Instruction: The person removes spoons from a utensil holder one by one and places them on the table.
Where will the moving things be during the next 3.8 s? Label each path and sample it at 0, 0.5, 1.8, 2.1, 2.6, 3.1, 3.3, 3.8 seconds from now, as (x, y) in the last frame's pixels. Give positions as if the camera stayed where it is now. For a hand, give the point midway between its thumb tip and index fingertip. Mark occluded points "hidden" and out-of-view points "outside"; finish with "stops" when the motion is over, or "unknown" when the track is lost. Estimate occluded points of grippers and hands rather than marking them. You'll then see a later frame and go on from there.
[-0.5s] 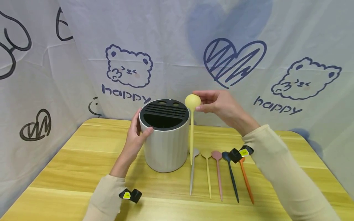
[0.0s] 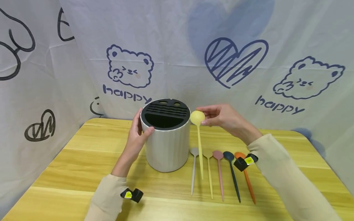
yellow long-handled spoon: (200, 141) (208, 157) (248, 173) (254, 175) (258, 174) stops
right hand: (197, 117) (203, 129) (240, 149) (244, 150) (247, 151) stops

